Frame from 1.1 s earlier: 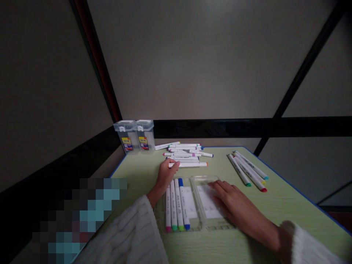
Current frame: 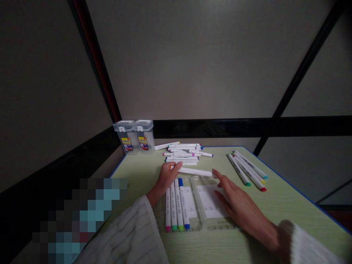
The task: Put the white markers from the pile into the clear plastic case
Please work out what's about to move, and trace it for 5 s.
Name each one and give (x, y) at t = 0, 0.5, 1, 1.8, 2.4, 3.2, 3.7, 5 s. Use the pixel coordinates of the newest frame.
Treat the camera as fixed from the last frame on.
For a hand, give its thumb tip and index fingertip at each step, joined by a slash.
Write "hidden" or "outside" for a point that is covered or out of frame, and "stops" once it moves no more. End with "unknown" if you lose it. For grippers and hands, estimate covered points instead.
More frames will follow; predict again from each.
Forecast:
white marker with orange cap: (194, 172) (197, 176) (198, 179) (198, 182) (197, 181) (194, 188) (192, 193) (192, 195)
left hand: (182, 162)/(179, 172) (180, 161)/(179, 171) (179, 161)/(176, 171) (180, 161)/(175, 173) (178, 161)/(174, 173) (181, 164)/(181, 172) (184, 169)/(184, 173) (186, 171)/(184, 173)
right hand: (220, 192)/(213, 172) (222, 190)/(213, 179) (219, 192)/(212, 185) (219, 193)/(216, 193) (218, 196)/(212, 192) (212, 214)/(206, 207) (207, 222)/(204, 219) (206, 222)/(201, 223)

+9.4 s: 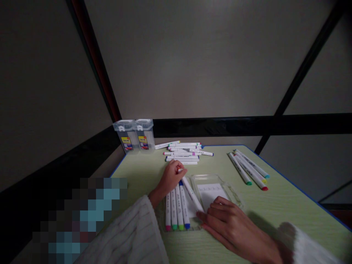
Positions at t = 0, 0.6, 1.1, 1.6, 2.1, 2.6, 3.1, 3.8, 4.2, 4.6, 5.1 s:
right hand: (204, 225)/(198, 222) (204, 224)/(197, 220) (203, 226)/(197, 217) (203, 227)/(196, 215) (202, 228)/(194, 214) (203, 229)/(195, 214) (204, 230)/(194, 214) (203, 228)/(193, 212) (202, 234)/(191, 213) (201, 233)/(191, 214) (200, 234)/(188, 218)

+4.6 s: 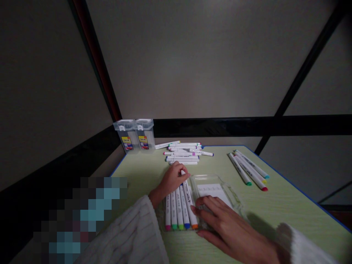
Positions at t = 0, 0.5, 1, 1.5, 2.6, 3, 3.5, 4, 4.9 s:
white marker with orange cap: (189, 199) (188, 199) (188, 198) (187, 197) (188, 197) (192, 193) (191, 198) (191, 198) (202, 188)
left hand: (188, 175)/(187, 175) (187, 175)/(187, 174) (187, 174)/(188, 174) (183, 167)/(185, 172) (180, 162)/(185, 170) (180, 161)/(184, 171) (182, 164)/(186, 174) stops
right hand: (201, 233)/(192, 214) (200, 234)/(188, 218) (201, 234)/(188, 221) (200, 232)/(189, 222) (199, 234)/(188, 214) (205, 220)/(193, 213) (201, 235)/(204, 236) (200, 238)/(205, 237) (203, 220)/(205, 222)

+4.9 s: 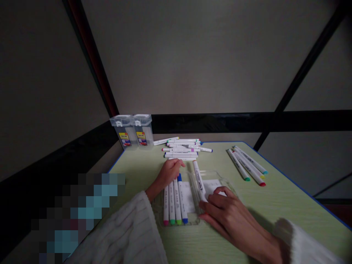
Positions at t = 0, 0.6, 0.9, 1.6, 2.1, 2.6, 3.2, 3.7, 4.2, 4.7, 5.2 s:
white marker with orange cap: (201, 184) (218, 179) (221, 181) (227, 178) (230, 171) (233, 170) (236, 171) stops
left hand: (182, 161)/(185, 167) (182, 164)/(185, 169) (182, 164)/(185, 169) (183, 165)/(185, 169) (182, 165)/(185, 170) (182, 165)/(185, 169) (182, 166)/(185, 170) (182, 166)/(185, 170) (182, 166)/(185, 169) (176, 160)/(178, 161) (170, 166)/(173, 156)
right hand: (201, 215)/(203, 217) (213, 194)/(211, 193) (216, 192)/(216, 196) (225, 187)/(226, 192) (234, 183)/(232, 185) (227, 185)/(235, 187) (228, 187)/(236, 189) (229, 187)/(238, 190) (214, 198)/(215, 205) (217, 200)/(217, 207) (216, 201)/(215, 205)

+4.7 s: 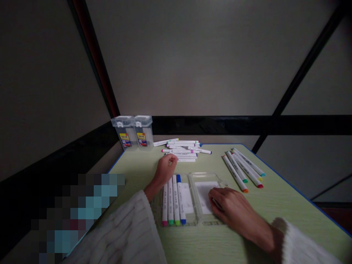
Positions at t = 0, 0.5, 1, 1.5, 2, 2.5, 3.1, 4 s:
white marker: (181, 161) (181, 161) (183, 161) (183, 166) (183, 166) (182, 165) (183, 166) (188, 165)
left hand: (175, 161)/(178, 162) (170, 167)/(172, 157) (171, 168)/(175, 161) (173, 168)/(175, 169) (171, 169)/(173, 168) (172, 168)/(172, 169) (172, 168)/(172, 169) (176, 159)/(175, 162)

